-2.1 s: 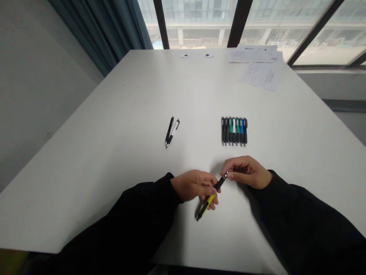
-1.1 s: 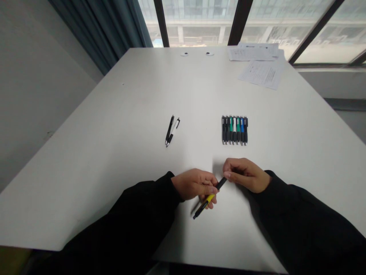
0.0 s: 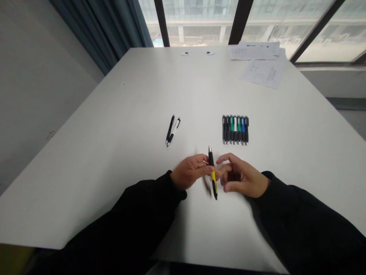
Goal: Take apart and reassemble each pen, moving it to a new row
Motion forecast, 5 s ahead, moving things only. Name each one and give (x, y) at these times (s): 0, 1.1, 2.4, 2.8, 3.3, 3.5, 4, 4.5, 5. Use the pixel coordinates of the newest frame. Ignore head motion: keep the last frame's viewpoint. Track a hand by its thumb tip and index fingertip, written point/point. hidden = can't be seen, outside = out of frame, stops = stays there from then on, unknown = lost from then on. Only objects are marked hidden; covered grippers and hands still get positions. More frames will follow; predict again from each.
yellow and black pen: (213, 173) (222, 173) (220, 129) stops
white pen with black grip: (174, 130) (174, 130) (174, 130) (174, 130) (181, 135) (188, 141) (204, 151) stops
silver pen tip cone: (169, 142) hidden hidden hidden hidden hidden hidden (186, 149) (185, 148)
left hand: (216, 170)/(213, 168) (224, 187)/(221, 178) (208, 142)/(204, 153) (181, 143)/(180, 140) (173, 139)/(174, 139) (178, 142)/(178, 143) (188, 148)/(183, 149) (186, 147)/(185, 148) (184, 148)/(185, 148)
right hand: (223, 187)/(220, 169) (224, 144)/(220, 154) (218, 141)/(219, 147) (211, 151)/(215, 156) (208, 155)/(213, 161) (210, 153)/(214, 152) (225, 154)/(221, 152) (229, 149)/(228, 148) (229, 149)/(229, 149)

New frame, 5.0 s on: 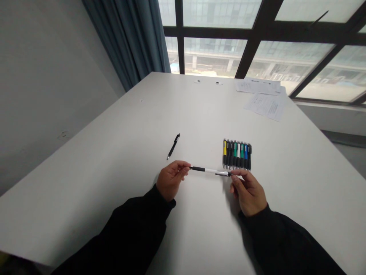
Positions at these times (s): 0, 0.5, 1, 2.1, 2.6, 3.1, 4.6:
white pen with black grip: (210, 171) (209, 172) (209, 172) (208, 174) (209, 176) (208, 178) (216, 211)
silver pen tip cone: (190, 168) (189, 169) (190, 169) (188, 171) (188, 173) (188, 175) (204, 239)
left hand: (189, 168)/(189, 168) (188, 166)/(188, 169) (188, 166)/(188, 171) (188, 166)/(187, 175) (188, 166)/(186, 179) (188, 166)/(182, 185) (214, 241)/(216, 221)
right hand: (233, 175)/(232, 175) (231, 176)/(230, 176) (232, 175)/(231, 176) (232, 176)/(233, 186) (232, 176)/(233, 188) (232, 176)/(234, 196) (228, 186)/(223, 186)

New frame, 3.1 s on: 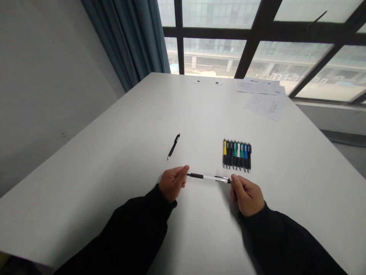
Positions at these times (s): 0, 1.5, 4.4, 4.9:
white pen with black grip: (208, 178) (215, 210) (186, 191) (186, 192)
silver pen tip cone: (188, 175) (205, 239) (212, 196) (213, 196)
left hand: (188, 166)/(183, 185) (214, 240)/(217, 221) (207, 188)/(206, 216) (206, 187)/(206, 215)
right hand: (232, 176)/(234, 196) (228, 186)/(223, 186) (213, 199)/(214, 205) (211, 199)/(215, 206)

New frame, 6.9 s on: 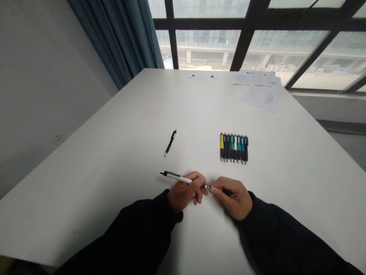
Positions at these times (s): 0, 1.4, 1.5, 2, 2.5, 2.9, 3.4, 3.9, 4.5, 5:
white pen with black grip: (184, 180) (181, 174) (181, 174) (181, 176) (175, 170) stops
silver pen tip cone: (209, 187) (213, 178) stops
small metal spring: hidden (204, 183) (204, 183) (207, 184) (212, 180) stops
left hand: (204, 178)/(205, 186) (200, 173)/(200, 180) (200, 173)/(200, 180) (201, 175)/(206, 183) (194, 168)/(196, 176) (195, 170)/(197, 176) (195, 169)/(197, 176) (195, 169)/(197, 177) (197, 170)/(199, 178) (193, 166)/(197, 176)
right hand: (212, 189)/(210, 194) (217, 182)/(210, 176) (216, 180)/(210, 175) (216, 188)/(211, 187) (220, 184)/(216, 184) (219, 181)/(217, 182) (218, 181)/(218, 182) (219, 181)/(218, 182) (220, 182)/(220, 181) (222, 188)/(221, 190)

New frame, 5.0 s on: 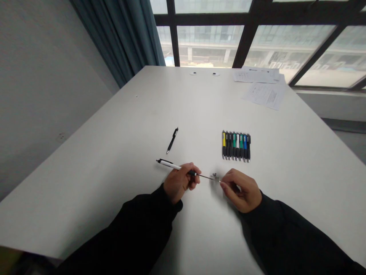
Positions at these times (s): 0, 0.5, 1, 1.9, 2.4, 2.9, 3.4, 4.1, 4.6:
white pen with black grip: (177, 168) (167, 163) (168, 163) (192, 186) (200, 184) (205, 182) (213, 176) (213, 177) (208, 185)
thin ink refill: (209, 178) (214, 177) (214, 175) stops
left hand: (195, 163)/(198, 173) (179, 155)/(181, 162) (181, 155)/(182, 163) (202, 183)/(217, 172) (195, 167)/(190, 172) (196, 177)/(192, 172) (193, 175)/(192, 174) (193, 173)/(192, 171) (192, 163)/(192, 168)
right hand: (224, 185)/(222, 187) (230, 183)/(230, 185) (227, 178)/(226, 178) (215, 198)/(211, 193) (215, 195)/(216, 196) (221, 190)/(223, 190) (230, 185)/(231, 185) (228, 185)/(229, 182) (227, 188)/(225, 185)

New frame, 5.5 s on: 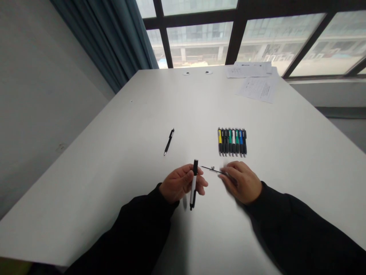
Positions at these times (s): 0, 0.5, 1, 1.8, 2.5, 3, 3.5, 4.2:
white pen with black grip: (194, 185) (194, 188) (199, 198) (200, 203) (202, 203) (202, 203) (203, 198) (203, 194)
thin ink refill: (213, 170) (213, 172) (214, 173) (227, 173) (219, 183) (218, 182) (212, 177) (205, 177)
left hand: (194, 172)/(199, 175) (196, 184)/(198, 182) (207, 192)/(207, 192) (205, 194)/(210, 201) (209, 196)/(212, 199) (210, 195)/(212, 199) (206, 190)/(211, 194) (202, 188)/(207, 196)
right hand: (222, 176)/(221, 171) (219, 179)/(218, 173) (225, 173)/(222, 176) (239, 164)/(238, 168) (224, 192)/(216, 178) (220, 183)/(218, 181) (216, 186)/(210, 180) (222, 185)/(212, 179)

